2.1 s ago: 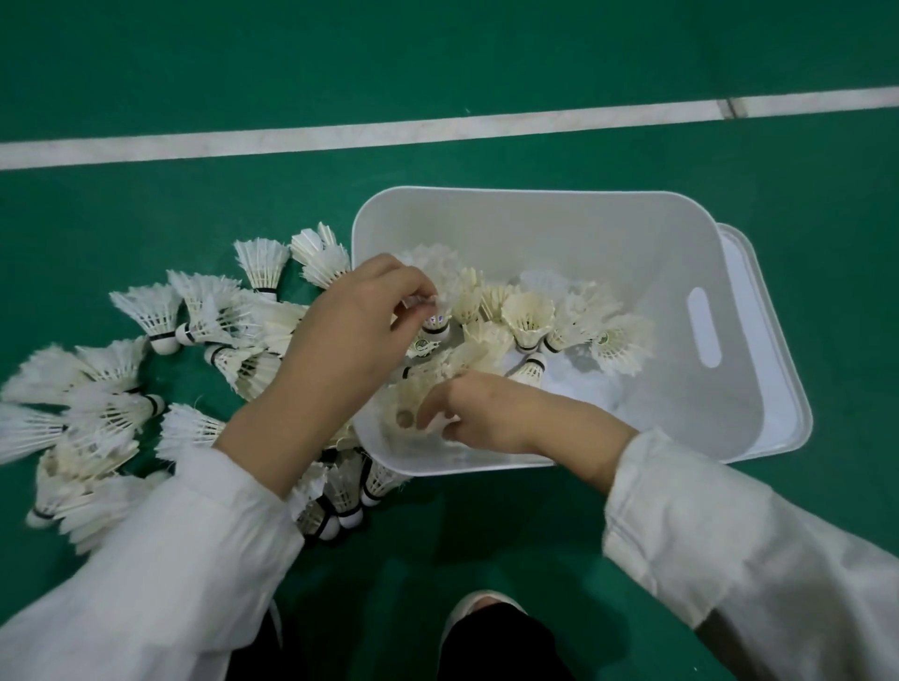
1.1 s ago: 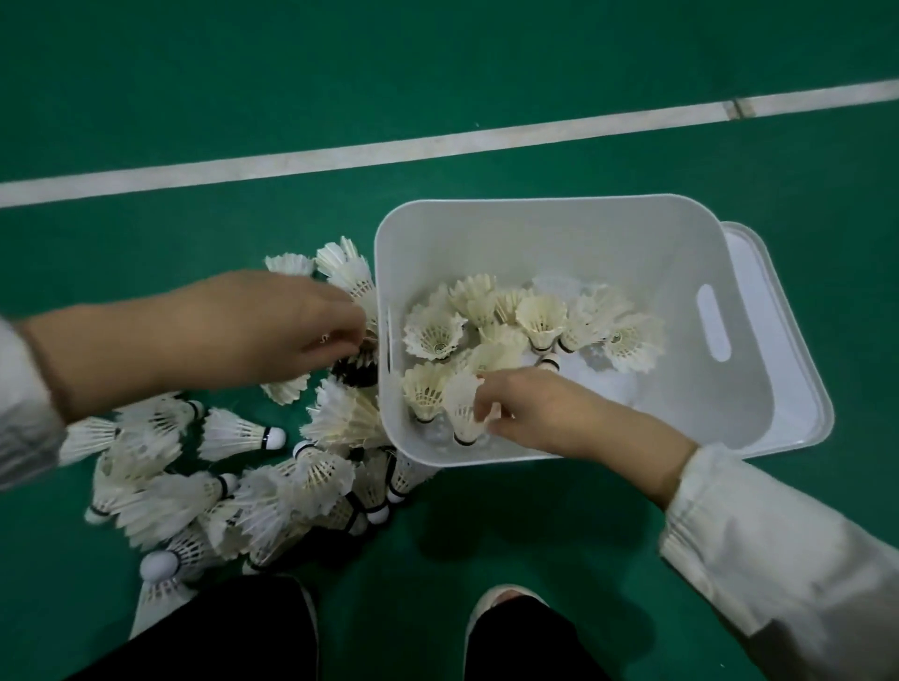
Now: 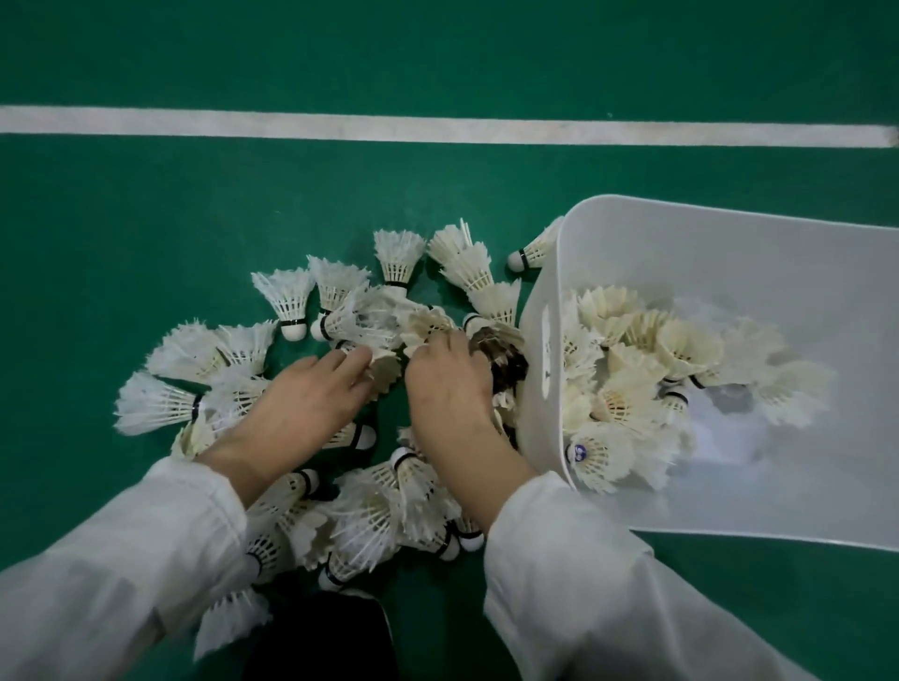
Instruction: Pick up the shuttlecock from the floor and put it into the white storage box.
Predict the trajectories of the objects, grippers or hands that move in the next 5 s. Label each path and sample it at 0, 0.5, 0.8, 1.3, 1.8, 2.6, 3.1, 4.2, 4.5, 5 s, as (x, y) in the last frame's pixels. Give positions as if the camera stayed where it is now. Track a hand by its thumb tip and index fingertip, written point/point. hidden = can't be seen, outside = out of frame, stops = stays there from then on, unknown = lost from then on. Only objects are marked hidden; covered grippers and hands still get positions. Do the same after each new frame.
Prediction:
white shuttlecock with green dot: (379, 372) (330, 365) (343, 366) (344, 374) (328, 370) (720, 318) (684, 383) (708, 394) (759, 405) (786, 428)
white feather shuttlecock: (362, 317) (299, 314) (318, 280) (328, 297) (303, 290) (685, 204) (622, 296) (610, 317) stops
cream feather shuttlecock: (426, 326) (436, 326) (436, 329) (432, 331) (419, 320) (746, 365) (693, 409) (745, 410) hidden hidden
left hand: (318, 406)/(342, 394) (296, 319)/(289, 295) (316, 348)/(317, 324) (315, 363)/(309, 365) (306, 343)/(302, 338) (788, 239)/(720, 247) (699, 334)/(662, 340) (710, 405)/(704, 402) (770, 408)/(759, 404) (805, 391)/(806, 365)
right hand: (426, 375)/(425, 345) (447, 356)/(433, 339) (446, 355)/(431, 345) (444, 357)/(428, 348) (424, 351)/(417, 352) (773, 383)/(756, 385) (698, 426)/(676, 394) (751, 441)/(730, 411) (796, 442)/(778, 404) (807, 443)/(814, 449)

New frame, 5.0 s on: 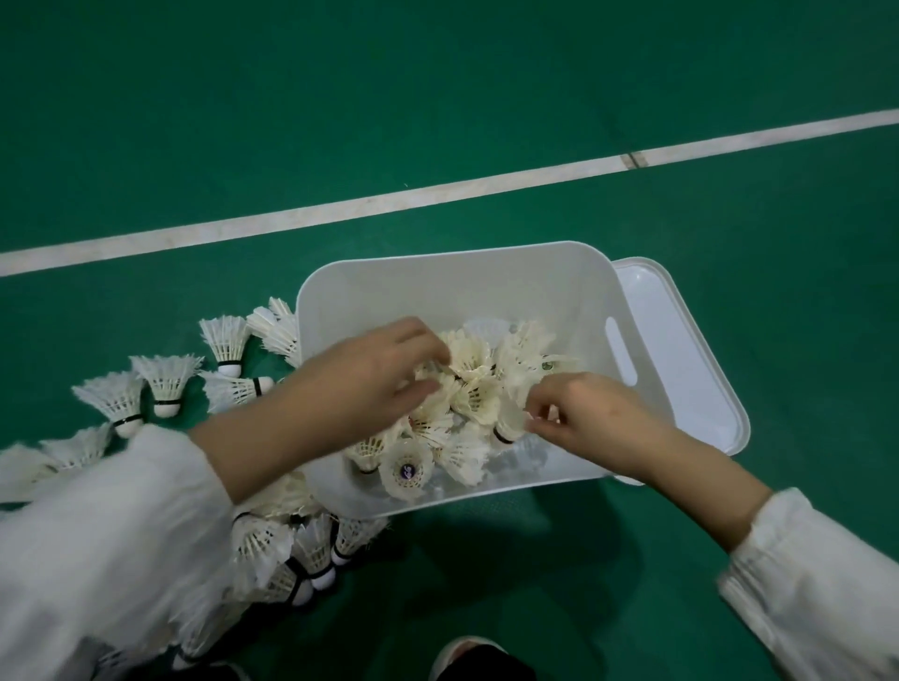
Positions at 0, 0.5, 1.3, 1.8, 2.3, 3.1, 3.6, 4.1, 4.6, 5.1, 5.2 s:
white shuttlecock with green dot: (517, 407) (474, 452) hidden hidden hidden hidden (519, 454) stops
ragged white shuttlecock: hidden hidden (239, 455) (174, 478) (175, 482) (215, 298) (562, 399) (559, 434) (564, 437) (569, 439) hidden
white feather shuttlecock: (80, 504) (80, 504) (80, 504) (80, 504) (130, 513) (143, 334) (460, 387) (503, 415) (478, 414) (526, 352) (521, 358)
white feather shuttlecock: (4, 477) (4, 477) (4, 477) (4, 477) (24, 458) (88, 296) (414, 315) (419, 340) (425, 363) (433, 409) (433, 414)
white feather shuttlecock: (162, 516) (162, 516) (162, 516) (154, 498) (161, 501) (169, 504) stops
left hand: (450, 380)/(464, 359) (265, 447)/(279, 442) (135, 516)/(123, 498) (124, 515)/(109, 521) (82, 497)/(51, 478) (39, 325)/(57, 331) (436, 353)/(429, 353) (478, 377)/(471, 377) (454, 389)/(447, 391) (428, 397)/(431, 360) (428, 400)/(433, 365)
right hand: (519, 415)/(532, 418) (474, 454)/(487, 444) (260, 486)/(254, 491) (158, 477)/(184, 479) (167, 476)/(187, 481) (224, 312)/(238, 312) (573, 394)/(576, 404) (572, 458)/(571, 459) (460, 467)/(467, 435) (544, 359)/(544, 365) (532, 380)/(529, 384)

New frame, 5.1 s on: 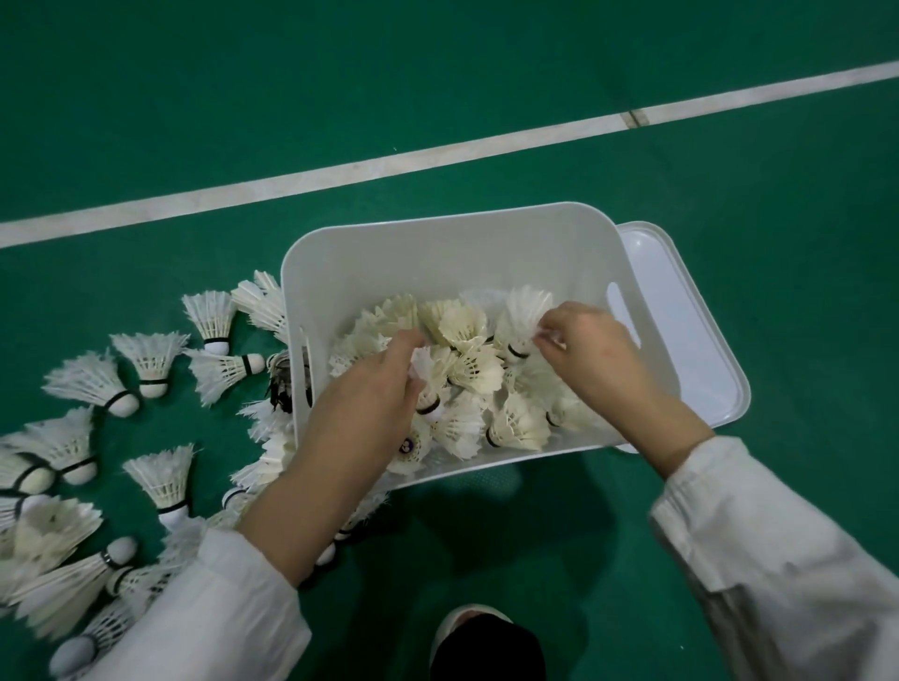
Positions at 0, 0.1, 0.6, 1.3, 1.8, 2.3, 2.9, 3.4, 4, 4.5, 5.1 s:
white feather shuttlecock: (428, 382) (428, 386) (437, 394) (413, 325) hidden hidden hidden hidden hidden hidden hidden
white feather shuttlecock: (163, 480) (163, 480) (163, 480) (163, 480) (176, 479) (190, 478) (79, 490) (56, 472) (328, 319) (364, 352) (424, 364)
white feather shuttlecock: (63, 444) (63, 444) (63, 444) (63, 444) (63, 444) (63, 444) (65, 431) (38, 391) (323, 210) (365, 266) (371, 265)
white feather shuttlecock: (222, 372) (222, 372) (222, 372) (222, 372) (222, 372) (200, 375) (168, 403) (139, 344) (373, 398) (365, 435) (364, 440)
left hand: (422, 368)/(425, 330) (423, 371)/(428, 335) (436, 375)/(454, 355) (166, 411)/(171, 416) (134, 459)/(149, 457) (134, 478)/(135, 435) (14, 425)/outside (8, 411)/(13, 432) (301, 254)/(320, 233) (351, 305)/(362, 282) (372, 313)/(364, 293)
right hand: (543, 328)/(542, 333) (531, 349)/(527, 354) (441, 386)/(430, 358) (431, 335)/(427, 345) (182, 392)/(176, 387) (222, 403)/(182, 369) (150, 405)/(166, 405) (105, 357)/(123, 367) (375, 406)/(379, 413) (385, 438)/(371, 421) (414, 400)/(424, 347)

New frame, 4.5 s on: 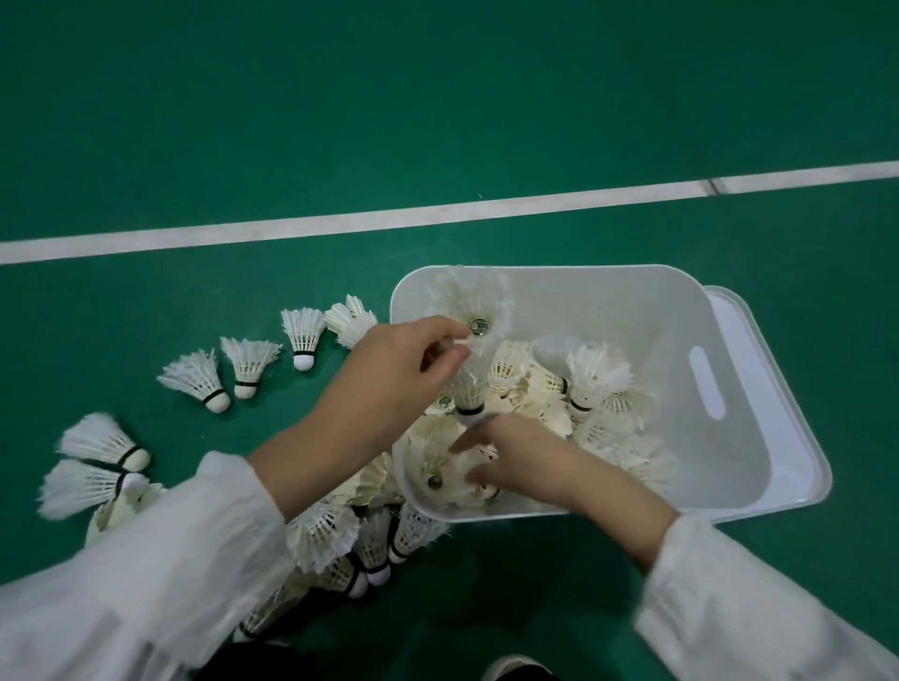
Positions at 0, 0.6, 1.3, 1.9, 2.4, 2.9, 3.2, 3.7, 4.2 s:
white feather shuttlecock: (469, 386) (517, 403) (511, 465) (511, 465) hidden hidden hidden hidden hidden
white feather shuttlecock: (471, 306) (476, 306) (492, 364) (522, 406) hidden hidden hidden hidden hidden
white feather shuttlecock: (103, 442) (103, 442) (103, 442) (103, 442) (103, 442) (103, 442) (109, 441) (203, 424) (207, 368)
white feather shuttlecock: (195, 379) (195, 379) (195, 379) (195, 379) (195, 379) (195, 379) (195, 379) (199, 370) (220, 288)
white feather shuttlecock: (249, 364) (249, 364) (249, 364) (249, 364) (249, 364) (249, 364) (242, 364) (238, 353) (315, 317)
left hand: (468, 342)/(475, 321) (486, 352)/(477, 332) (491, 380)/(479, 384) (383, 371)/(389, 376) (276, 435)/(281, 434) (77, 471)/(78, 447) (102, 426)/(81, 409) (194, 378)/(169, 342) (210, 316)/(206, 321)
right hand: (465, 469)/(450, 450) (505, 437)/(516, 387) (547, 383)/(528, 345) (538, 421)/(523, 424) (441, 373)/(437, 375) (257, 409)/(252, 391) (244, 351)/(241, 315) (240, 343)/(249, 352) (326, 315)/(329, 322)

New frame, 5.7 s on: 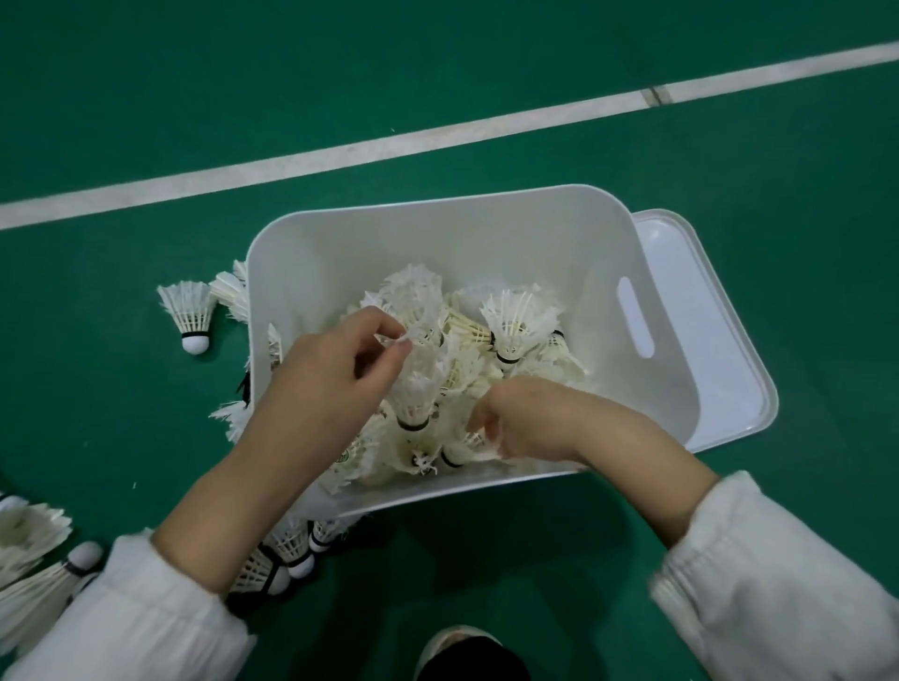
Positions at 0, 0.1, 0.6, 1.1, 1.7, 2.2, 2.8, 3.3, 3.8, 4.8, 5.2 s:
white feather shuttlecock: (414, 393) (418, 395) (452, 393) (374, 329) (459, 344) (576, 346) (536, 348) hidden hidden hidden hidden
white feather shuttlecock: (412, 299) (416, 300) (463, 294) (500, 348) (497, 354) (495, 358) (495, 358) hidden hidden hidden hidden
cream feather shuttlecock: hidden hidden hidden hidden hidden hidden hidden hidden (241, 451) (171, 348) (157, 342)
ragged white shuttlecock: hidden hidden hidden hidden hidden hidden hidden hidden (198, 496) (195, 415) (234, 425)
left hand: (414, 340)/(417, 342) (419, 339)/(422, 344) (454, 327)/(449, 348) (378, 339)/(374, 334) (452, 356)/(450, 350) (331, 362)/(326, 375) (217, 445)/(222, 453) (126, 511)/(133, 514) (168, 586)/(168, 562) (210, 480)/(210, 463) (258, 510)/(240, 501)
right hand: (507, 430)/(464, 426) (525, 411)/(466, 403) (472, 332)/(446, 279) (498, 372)/(501, 381) (472, 356)/(454, 313) (582, 342)/(594, 354) (521, 367)/(524, 351) (197, 468)/(171, 456) (259, 489)/(246, 463) (169, 369)/(181, 369) (157, 362)/(166, 366)

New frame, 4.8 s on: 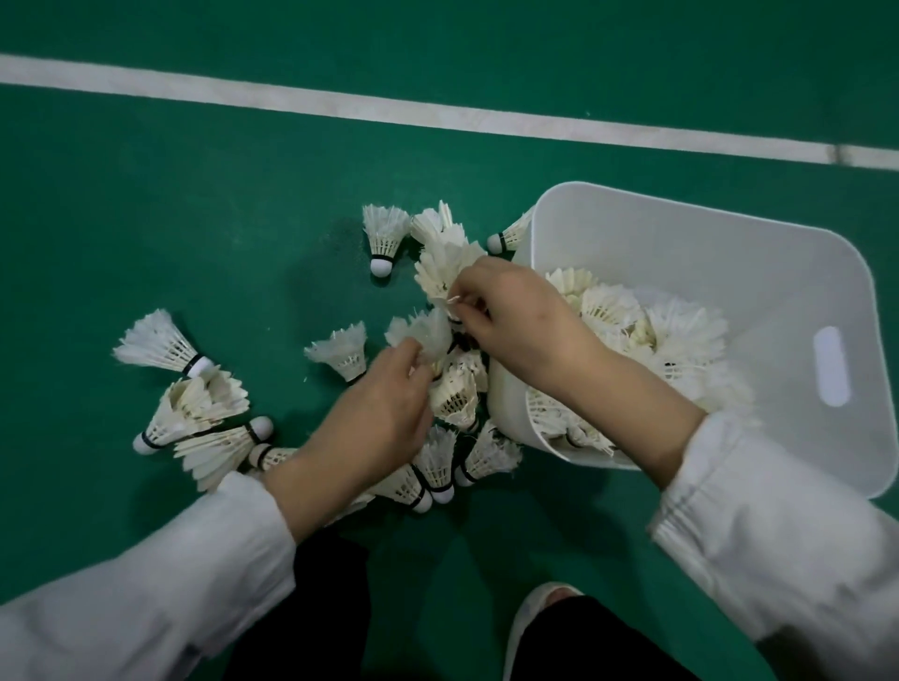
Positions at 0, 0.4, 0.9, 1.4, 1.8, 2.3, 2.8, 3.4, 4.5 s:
cream feather shuttlecock: (447, 274) (454, 266) (712, 190) (569, 305) (533, 357) (542, 353) stops
cream feather shuttlecock: hidden (456, 383) (444, 285) (669, 221) (637, 249) (632, 270) (648, 263) (544, 280) (538, 276)
ragged white shuttlecock: (421, 337) (432, 354) (415, 217) (677, 134) (636, 173) (650, 203) (549, 186) (538, 245) (579, 299)
left hand: (425, 398)/(424, 383) (437, 434)/(429, 423) (430, 290)/(408, 277) (665, 213)/(636, 204) (632, 245)/(605, 237) (646, 271)/(620, 263) (545, 208)/(544, 175) (521, 279)/(521, 270) (387, 368)/(387, 369)
right hand: (455, 293)/(451, 295) (466, 287)/(455, 290) (724, 208)/(711, 219) (571, 333)/(557, 323) (544, 378)/(527, 373) (629, 294)/(645, 219) (637, 278)/(662, 242) (564, 290)/(546, 255) (589, 360)/(574, 352)

